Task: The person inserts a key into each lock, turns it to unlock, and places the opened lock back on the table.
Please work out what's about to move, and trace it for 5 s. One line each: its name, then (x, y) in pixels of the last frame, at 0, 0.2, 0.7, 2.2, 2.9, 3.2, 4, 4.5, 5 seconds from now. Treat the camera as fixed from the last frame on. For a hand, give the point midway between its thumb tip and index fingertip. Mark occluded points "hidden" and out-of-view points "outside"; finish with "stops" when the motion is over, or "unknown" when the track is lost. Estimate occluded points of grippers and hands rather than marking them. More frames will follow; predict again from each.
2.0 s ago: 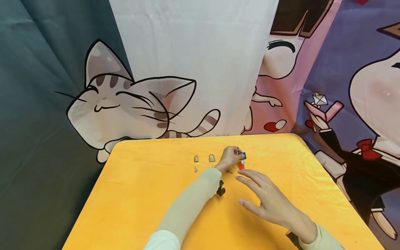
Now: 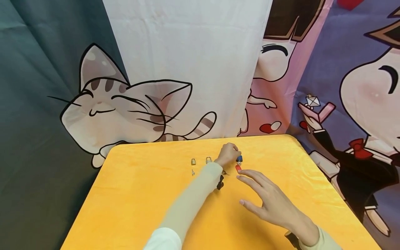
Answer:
left hand: (239, 154) (241, 148) (238, 145) (193, 154) (195, 159) (194, 159) (195, 161) stops
right hand: (238, 190) (240, 188) (238, 183) (226, 162) (224, 167) (224, 171) stops

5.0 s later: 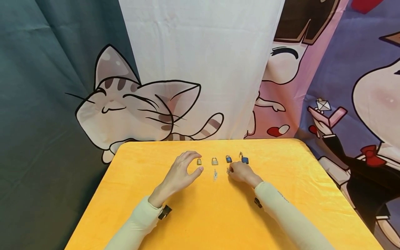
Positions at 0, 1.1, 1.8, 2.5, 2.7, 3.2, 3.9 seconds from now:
bunch of small silver keys: (229, 170) (227, 169) (231, 163) (228, 154) (228, 153) (227, 152) (219, 160)
left hand: (202, 163) (202, 164) (201, 164) (202, 162) (203, 162) (207, 158) (213, 158)
right hand: (231, 174) (228, 174) (230, 167) (229, 158) (229, 157) (228, 157) (221, 166)

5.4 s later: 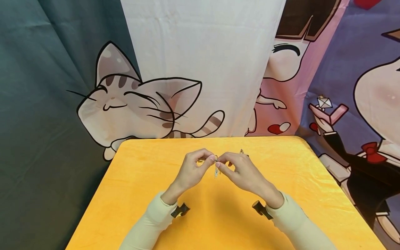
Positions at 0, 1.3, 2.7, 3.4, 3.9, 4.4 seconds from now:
bunch of small silver keys: (217, 162) (227, 162) (243, 161) stops
left hand: (216, 161) (220, 157) (230, 147) (231, 155) stops
right hand: (215, 166) (227, 166) (243, 164) (244, 165) stops

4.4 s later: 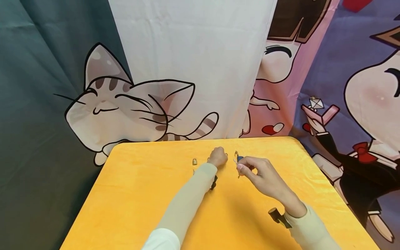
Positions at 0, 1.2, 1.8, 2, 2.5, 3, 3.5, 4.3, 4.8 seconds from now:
small blue padlock: hidden (223, 142) (211, 145) (207, 145) (204, 147) (206, 150) (205, 153) (203, 156) (204, 156)
bunch of small silver keys: (238, 167) (236, 168) (234, 168) (235, 166) (234, 164) (219, 166) (214, 169) stops
left hand: (225, 157) (226, 145) (214, 146) (210, 146) (206, 148) (208, 150) (207, 153) (206, 155) (207, 156)
right hand: (239, 171) (237, 171) (234, 168) (236, 166) (234, 164) (218, 167) (214, 169) stops

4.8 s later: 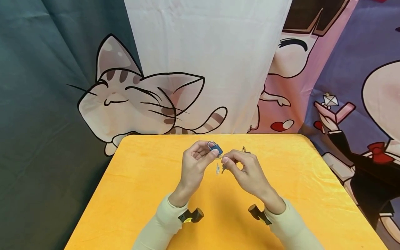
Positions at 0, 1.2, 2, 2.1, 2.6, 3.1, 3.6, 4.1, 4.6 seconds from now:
small blue padlock: (216, 149) (216, 153) (216, 154) (216, 154) (216, 155) (216, 155) (217, 156) (217, 158) (218, 159)
left hand: (216, 150) (218, 156) (219, 158) (219, 158) stops

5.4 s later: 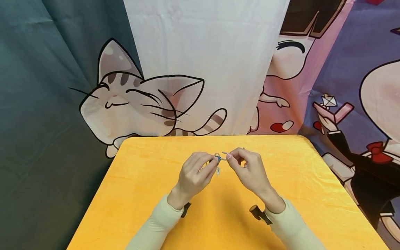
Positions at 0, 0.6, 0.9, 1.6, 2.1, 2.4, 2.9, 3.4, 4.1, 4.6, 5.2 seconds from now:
small blue padlock: (218, 158) (214, 155) (213, 154) (224, 149) (234, 150) (235, 153) (236, 155) (236, 156) stops
bunch of small silver keys: (217, 156) (207, 160) (213, 159) (226, 159) (233, 160) (234, 162) stops
left hand: (218, 161) (214, 158) (214, 157) (227, 152) (235, 152) (236, 154) (237, 156) (236, 157) (233, 149) (228, 140) (217, 143)
right hand: (227, 159) (231, 152) (232, 154) (238, 169) (241, 171) (243, 172) (244, 174) (244, 175) (246, 170) (244, 166) (241, 161)

